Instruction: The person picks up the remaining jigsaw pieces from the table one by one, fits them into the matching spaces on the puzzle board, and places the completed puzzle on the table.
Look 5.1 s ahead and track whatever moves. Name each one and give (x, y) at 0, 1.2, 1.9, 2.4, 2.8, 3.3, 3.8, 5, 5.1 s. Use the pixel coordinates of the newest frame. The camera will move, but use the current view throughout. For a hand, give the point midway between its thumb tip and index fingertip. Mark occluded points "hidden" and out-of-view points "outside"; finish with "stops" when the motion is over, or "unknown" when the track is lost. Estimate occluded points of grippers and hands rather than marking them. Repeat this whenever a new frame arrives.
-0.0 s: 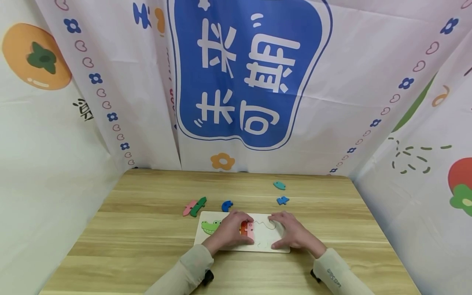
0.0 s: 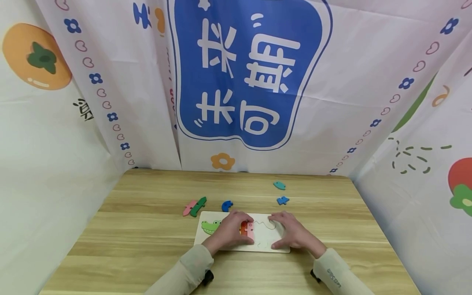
left hand: (248, 231) (241, 228) (209, 229) (204, 229) (203, 230) (191, 208) (184, 205) stops

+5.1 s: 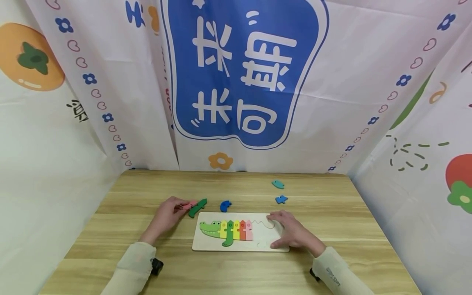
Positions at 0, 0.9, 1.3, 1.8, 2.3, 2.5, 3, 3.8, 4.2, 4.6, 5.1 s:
darker pink puzzle piece: (190, 205) (184, 199) (189, 200) (194, 202) (200, 204) (204, 208) (220, 213) (240, 210) (240, 208) (243, 209) (246, 208)
left hand: (182, 206) (181, 192) (186, 195) (191, 200) (197, 202) (201, 205) (215, 213) (230, 210) (237, 209) stops

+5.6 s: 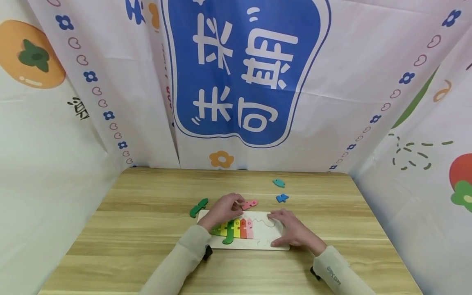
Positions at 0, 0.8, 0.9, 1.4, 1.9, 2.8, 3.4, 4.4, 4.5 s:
darker pink puzzle piece: (249, 205) (250, 204) (250, 204) (250, 204) (250, 204) (261, 191) (261, 193) (266, 197) (266, 197)
left hand: (238, 208) (206, 227) (204, 230) stops

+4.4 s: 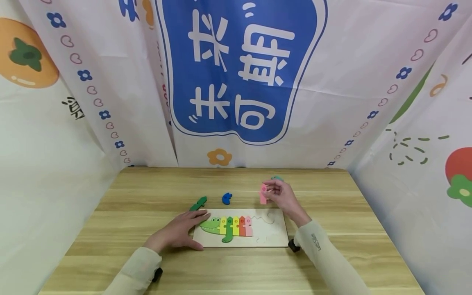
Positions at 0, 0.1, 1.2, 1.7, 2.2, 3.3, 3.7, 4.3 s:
darker pink puzzle piece: (264, 194) (264, 195) (255, 224) stops
right hand: (256, 188) (257, 189) (248, 218) (248, 220) (247, 219) (246, 222) stops

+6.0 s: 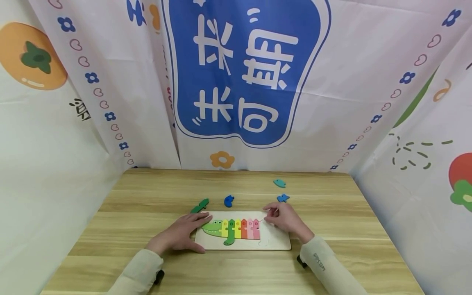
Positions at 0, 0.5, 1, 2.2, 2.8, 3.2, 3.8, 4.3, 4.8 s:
dark green puzzle piece: (200, 206) (200, 206) (200, 206) (199, 203) (196, 191) (203, 193) (211, 202) (223, 212) (246, 222)

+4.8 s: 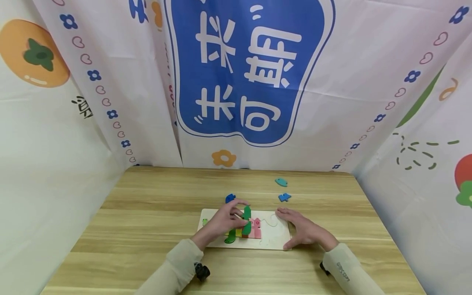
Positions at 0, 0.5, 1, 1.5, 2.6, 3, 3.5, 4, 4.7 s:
dark green puzzle piece: (247, 221) (258, 223) (266, 229) stops
left hand: (243, 213) (253, 214) (260, 217) (260, 219) (260, 222) (258, 222) (257, 221) (258, 224) (255, 223)

